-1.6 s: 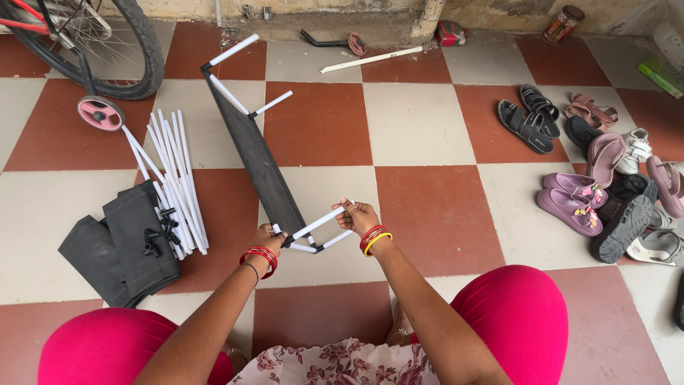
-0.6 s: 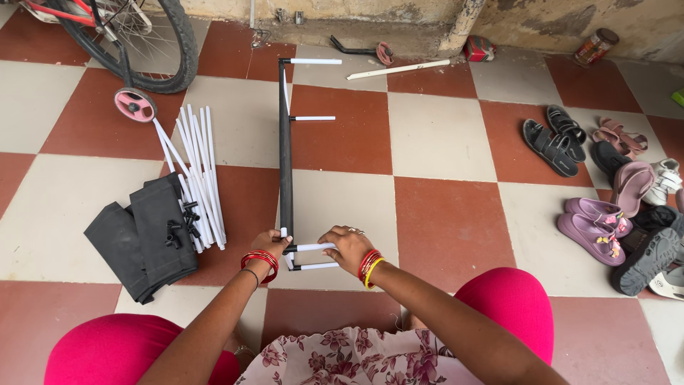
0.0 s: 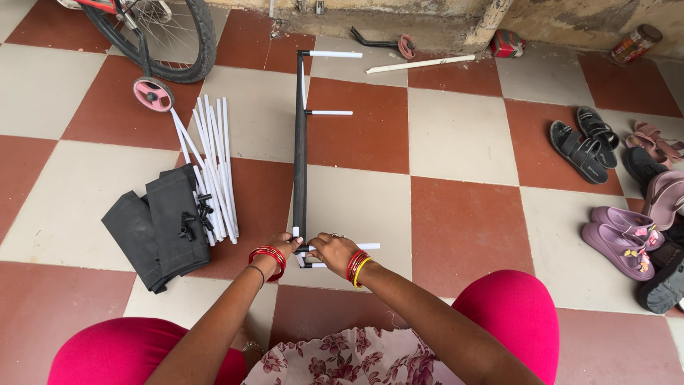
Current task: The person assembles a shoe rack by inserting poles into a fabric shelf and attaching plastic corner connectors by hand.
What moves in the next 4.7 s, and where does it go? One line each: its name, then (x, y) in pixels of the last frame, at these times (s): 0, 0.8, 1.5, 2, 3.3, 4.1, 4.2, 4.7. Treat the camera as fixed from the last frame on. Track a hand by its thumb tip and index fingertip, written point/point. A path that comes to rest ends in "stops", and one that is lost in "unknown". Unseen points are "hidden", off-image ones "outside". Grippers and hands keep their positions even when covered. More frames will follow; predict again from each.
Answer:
short white pole: (344, 247) (342, 245) (346, 245) (346, 250) (354, 247) (354, 250) (359, 243) (366, 243)
short white pole: (323, 265) (320, 264) (322, 264) (321, 266) (328, 266) (330, 267) (334, 266) (340, 268)
right hand: (311, 256)/(313, 247) (309, 255)/(320, 249) (322, 252)/(312, 239) (321, 257)/(313, 244) (328, 246)/(325, 253) (333, 254)/(332, 250) (340, 253)/(338, 248) (346, 246)/(343, 242)

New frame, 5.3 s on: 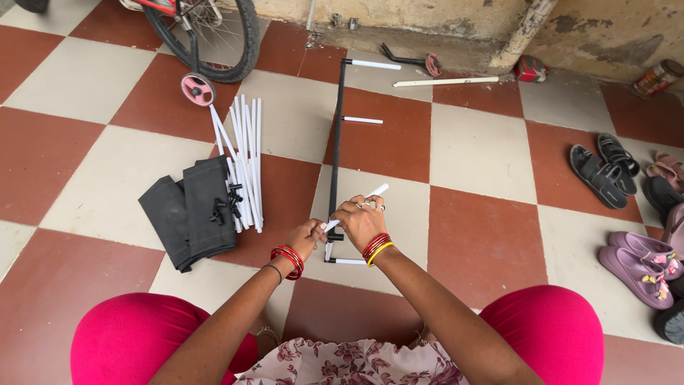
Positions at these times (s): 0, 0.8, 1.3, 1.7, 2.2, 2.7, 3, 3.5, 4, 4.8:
black fabric shelf with pole frame: (337, 155) (337, 155) (337, 155) (337, 155) (337, 155) (337, 155) (329, 143) (328, 143) (322, 138) (334, 140)
short white pole: (356, 207) (229, 185) (225, 192) (237, 193) stops
left hand: (323, 224)/(325, 229) (234, 218)/(243, 219) (230, 218)/(240, 219) (239, 223)/(246, 224) (264, 217)/(266, 215) (321, 218)/(315, 213) (326, 227)/(314, 225) (331, 231)/(319, 240) (315, 199)/(307, 219) (311, 189)/(302, 211)
right hand: (343, 223)/(336, 221) (288, 289)/(272, 295) unknown

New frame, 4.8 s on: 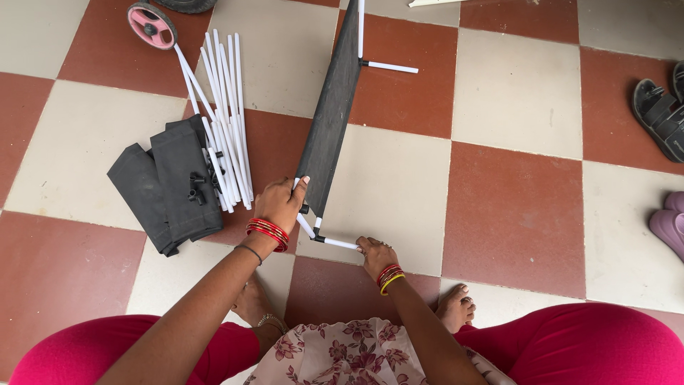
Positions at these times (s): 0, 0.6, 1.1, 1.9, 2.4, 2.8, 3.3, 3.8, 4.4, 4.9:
short white pole: (348, 246) (349, 243) (333, 243) (338, 237) (341, 242) (344, 240) (328, 240) (340, 242) (344, 243) (351, 245)
left hand: (306, 178)/(297, 202) (301, 172)/(291, 202) (283, 159)/(276, 192) (296, 158)/(292, 189) (293, 157)/(285, 191) (295, 159)/(290, 190) (292, 156)/(288, 191) (292, 160)/(288, 194) (295, 157)/(292, 190) (293, 155)/(291, 189)
right hand: (367, 250)/(361, 247) (360, 242)/(360, 246) (348, 247)/(347, 243) (344, 237)/(351, 240) (358, 249)/(351, 247) (352, 237)/(353, 250) (332, 245)/(333, 241) (342, 238)/(345, 254) (314, 243)/(317, 233) (318, 240)/(329, 238)

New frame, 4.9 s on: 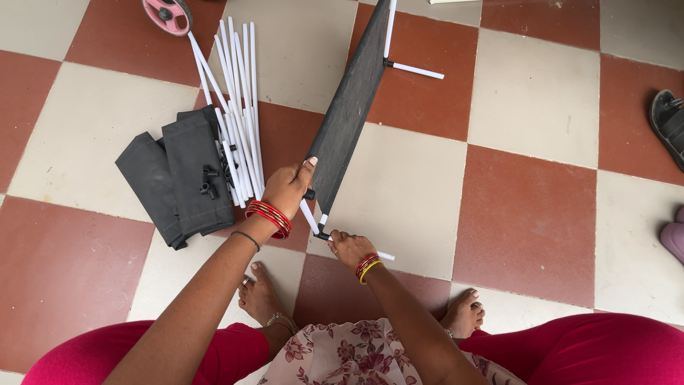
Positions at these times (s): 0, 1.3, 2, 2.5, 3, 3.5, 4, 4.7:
black fabric shelf with pole frame: (352, 105) (347, 108) (367, 115) (369, 126) (372, 120) (372, 120) (365, 115) (361, 102)
short white pole: (361, 248) (378, 251) (390, 242) (393, 227) (389, 168) (302, 176) (257, 173) hidden
short white pole: hidden hidden (465, 5) (460, 19) (459, 18) (459, 18) (453, 11) outside
left hand: (313, 157)/(309, 191) (310, 161)/(303, 190) (326, 196)/(318, 222) (324, 206)/(317, 200) (349, 202)/(354, 198) (307, 195)/(312, 194) (262, 192)/(262, 189) (244, 198)/(239, 193)
right hand: (329, 241)/(339, 240) (341, 242)/(351, 243) (355, 241)/(359, 234) (383, 225)/(383, 220) (402, 208)/(405, 200) (308, 211)/(314, 211) (306, 203)/(320, 181) (327, 195)/(336, 168)

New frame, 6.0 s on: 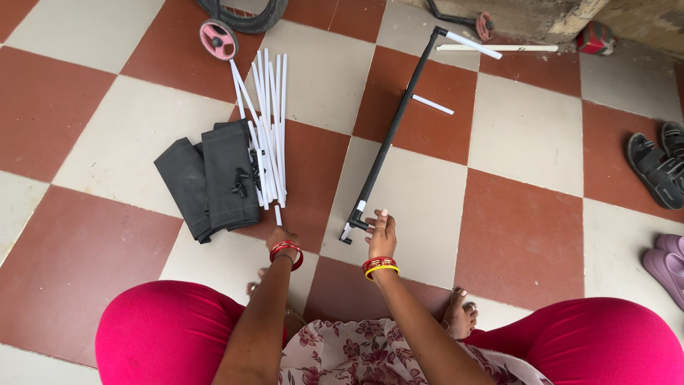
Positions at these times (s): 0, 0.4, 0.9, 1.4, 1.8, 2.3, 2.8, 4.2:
black fabric shelf with pole frame: (394, 126) (391, 121) (391, 121) (391, 121) (391, 121) (391, 121) (391, 121) (416, 150)
short white pole: (278, 217) (289, 225) (294, 222) (290, 179) (275, 149) hidden hidden hidden
short white pole: (473, 45) (475, 37) (475, 37) (475, 37) (475, 37) (475, 37) (475, 37) (526, 86)
left hand: (291, 233)/(286, 232) (295, 250)/(281, 243) (297, 252)/(290, 249) (296, 208)/(290, 207) (264, 192)/(256, 191) (257, 192)/(248, 191) (272, 193)/(263, 192) (362, 198)/(362, 187)
right hand: (385, 212)/(375, 213) (354, 254)/(352, 257) (339, 252)/(336, 255) (343, 258)/(341, 261) (347, 259)/(343, 262) (351, 245)/(348, 254) (360, 239)/(358, 245) (453, 225)/(449, 225)

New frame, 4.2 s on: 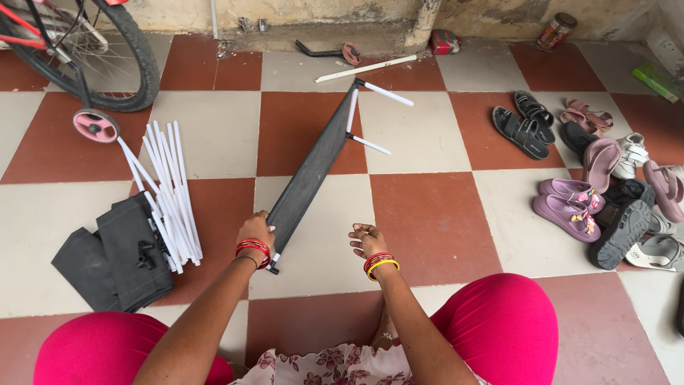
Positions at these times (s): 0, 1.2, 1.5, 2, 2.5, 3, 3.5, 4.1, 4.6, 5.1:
black fabric shelf with pole frame: (313, 171) (298, 194) (279, 200) (280, 208) (281, 201) (280, 203) (278, 203) (277, 203) (284, 204) (283, 201)
short white pole: (389, 94) (408, 186) (404, 196) (400, 204) (394, 199) (395, 203) (395, 200) (395, 205) stops
left hand: (269, 228)/(266, 218) (227, 211)/(229, 180) (311, 205)/(323, 170) (377, 198)/(402, 172) (374, 202)/(402, 166) (380, 211)/(400, 170) stops
right hand: (355, 227)/(354, 228) (417, 211)/(431, 207) (421, 216)/(423, 225) (418, 219)/(424, 211) (417, 207)/(416, 209) (416, 215)/(406, 213) (415, 205)/(411, 210) (414, 206)/(400, 208) (413, 201)/(412, 204) (416, 204)/(402, 208)

